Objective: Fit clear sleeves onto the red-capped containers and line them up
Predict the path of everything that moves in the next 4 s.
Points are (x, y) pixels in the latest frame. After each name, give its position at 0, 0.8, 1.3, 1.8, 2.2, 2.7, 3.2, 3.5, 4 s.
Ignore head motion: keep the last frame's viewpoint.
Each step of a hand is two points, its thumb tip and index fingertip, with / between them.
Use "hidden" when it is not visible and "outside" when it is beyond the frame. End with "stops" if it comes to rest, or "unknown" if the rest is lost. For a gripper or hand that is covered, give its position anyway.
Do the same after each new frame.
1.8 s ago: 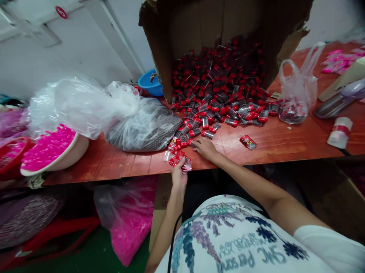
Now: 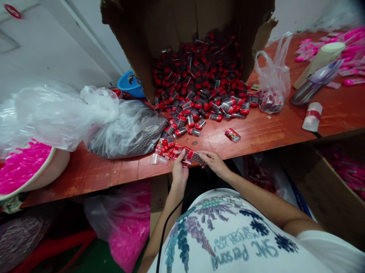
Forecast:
stack of printed clear sleeves: (181, 153) (182, 152) (185, 152) (187, 153) (191, 155) (187, 154) (179, 158) (176, 159) (176, 157)
red-capped container: (194, 156) (193, 156) (196, 154) (199, 154) (217, 140) (220, 139) stops
red-capped container: hidden hidden (193, 132) (193, 132) (193, 132) (193, 132) (190, 135) (191, 147) (193, 155)
left hand: (186, 150)/(183, 150) (192, 152)/(189, 151) (196, 153)/(193, 151) (199, 154)/(197, 151) (197, 154)/(195, 150) (197, 155)/(194, 153) (180, 152)/(178, 152) stops
right hand: (199, 154)/(193, 154) (200, 156)/(195, 149) (202, 155)/(199, 147) (202, 159)/(199, 149) (220, 144)/(220, 138) (200, 153)/(198, 147) (192, 140)/(190, 134) (195, 149)/(192, 144) (196, 155)/(193, 152)

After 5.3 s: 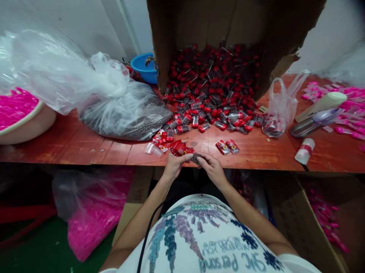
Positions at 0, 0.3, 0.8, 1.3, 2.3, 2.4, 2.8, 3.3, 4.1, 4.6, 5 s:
stack of printed clear sleeves: (179, 149) (180, 149) (181, 150) (190, 156) (177, 152) (175, 154) (176, 155) (174, 153) (177, 149) (177, 150) (181, 150)
red-capped container: (193, 156) (193, 156) (196, 156) (209, 150) (213, 150) stops
red-capped container: hidden hidden hidden hidden (201, 129) (198, 136) (193, 146) (190, 153) (192, 154) (193, 155) (195, 155)
left hand: (193, 155)/(186, 143) (194, 153)/(190, 152) (194, 155)/(191, 152) (198, 157)/(196, 151) (182, 150)/(178, 148) (181, 150)/(177, 148) (179, 147)/(177, 147) (181, 147)/(179, 148) (190, 154)/(185, 143) (191, 153)/(185, 143) (195, 154)/(191, 150)
right hand: (199, 159)/(195, 153) (198, 159)/(195, 153) (198, 163)/(199, 148) (213, 156)/(213, 151) (205, 131)/(200, 127) (202, 135)/(198, 133) (194, 150)/(193, 142) (193, 158)/(192, 149) (197, 161)/(195, 152) (199, 161)/(195, 152) (200, 159)/(199, 152)

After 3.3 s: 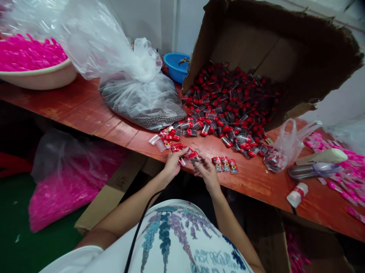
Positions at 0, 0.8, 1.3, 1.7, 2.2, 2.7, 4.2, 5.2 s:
stack of printed clear sleeves: (180, 152) (185, 150) (185, 151) (189, 152) (193, 153) (193, 154) (178, 155) (181, 155)
red-capped container: (196, 158) (199, 160) (198, 161) (200, 162) (201, 162) (204, 163) (228, 159) (228, 159)
red-capped container: hidden hidden hidden hidden hidden hidden (189, 156) (197, 158)
left hand: (189, 149)/(186, 149) (197, 159)/(195, 147) (198, 159)/(194, 146) (201, 161)/(199, 156) (203, 163)/(201, 156) (203, 161)/(201, 156) (186, 154)/(183, 152) (188, 150)/(186, 150)
right hand: (197, 164)/(197, 154) (200, 168)/(200, 159) (203, 169)/(201, 159) (204, 167)/(204, 159) (205, 167)/(205, 162) (205, 169)/(208, 157) (191, 154)/(187, 147) (200, 162)/(198, 155)

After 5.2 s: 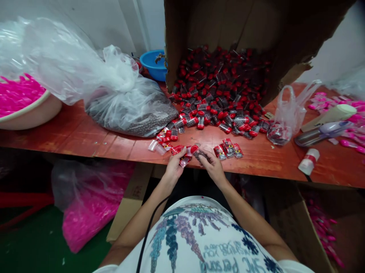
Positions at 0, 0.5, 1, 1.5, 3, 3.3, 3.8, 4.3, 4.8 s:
stack of printed clear sleeves: (181, 155) (183, 154) (182, 152) (183, 149) (193, 149) (194, 151) (194, 153) (186, 152) (171, 151)
red-capped container: (197, 153) (200, 152) (198, 156) (198, 156) (201, 156) (202, 156) (203, 153) (212, 149) (212, 149)
left hand: (187, 148)/(185, 148) (190, 148)/(188, 149) (191, 148)/(187, 149) (193, 150)/(189, 148) (204, 156)/(202, 153) (205, 156)/(203, 155) (204, 157)/(202, 154) (193, 152)/(190, 148) (177, 150)/(173, 148)
right hand: (200, 157)/(198, 150) (204, 157)/(202, 149) (203, 159)/(200, 153) (204, 162)/(200, 154) (207, 160)/(206, 152) (207, 161)/(206, 151) (211, 158)/(211, 156) (196, 154)/(194, 146) (182, 144)/(178, 139)

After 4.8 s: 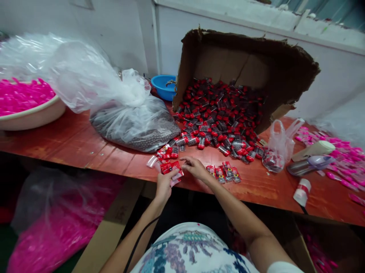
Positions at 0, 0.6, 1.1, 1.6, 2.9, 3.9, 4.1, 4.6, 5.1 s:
stack of printed clear sleeves: (172, 170) (166, 173) (177, 173) (189, 177) (191, 173) (196, 176) (196, 175) (194, 174) (195, 178)
red-capped container: hidden (189, 154) (210, 171) (206, 181) (206, 184) (211, 186) (213, 185) (211, 184) (207, 181)
left hand: (179, 169)/(175, 167) (171, 171)/(169, 170) (185, 170)/(180, 169) (196, 174)/(194, 173) (201, 177)/(196, 172) (206, 185)/(202, 175) (207, 183)/(203, 177) (205, 181)/(202, 175) (207, 185)/(205, 181)
right hand: (184, 164)/(180, 158) (188, 154)/(190, 150) (207, 176)/(210, 165) (205, 186)/(206, 173) (207, 188)/(205, 180) (209, 187)/(211, 182) (208, 187)/(211, 182) (208, 189)/(208, 179) (206, 189)/(206, 179)

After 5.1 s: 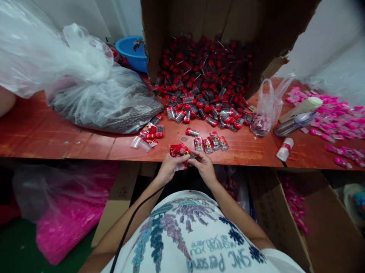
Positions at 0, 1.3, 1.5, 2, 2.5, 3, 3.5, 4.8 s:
stack of printed clear sleeves: (177, 152) (170, 153) (165, 152) (163, 153) (165, 151) (164, 147) (164, 146) (168, 147)
red-capped container: (188, 152) (204, 141) stops
red-capped container: (192, 132) (192, 132) (190, 133) (177, 145) (178, 150) (181, 151) (180, 153) (183, 154)
left hand: (190, 157)/(188, 153) (178, 151)/(175, 147) (171, 148)/(168, 146) (164, 145)/(161, 144) (171, 145)/(169, 144) (175, 149)/(169, 144) (177, 148)/(171, 145) (181, 152)/(179, 148)
right hand: (190, 160)/(190, 152) (184, 147)/(178, 140) (188, 136)/(186, 131) (176, 148)/(175, 141) (177, 152)/(178, 146) (181, 152)/(179, 146) (181, 155)/(179, 146) (186, 152)/(186, 149)

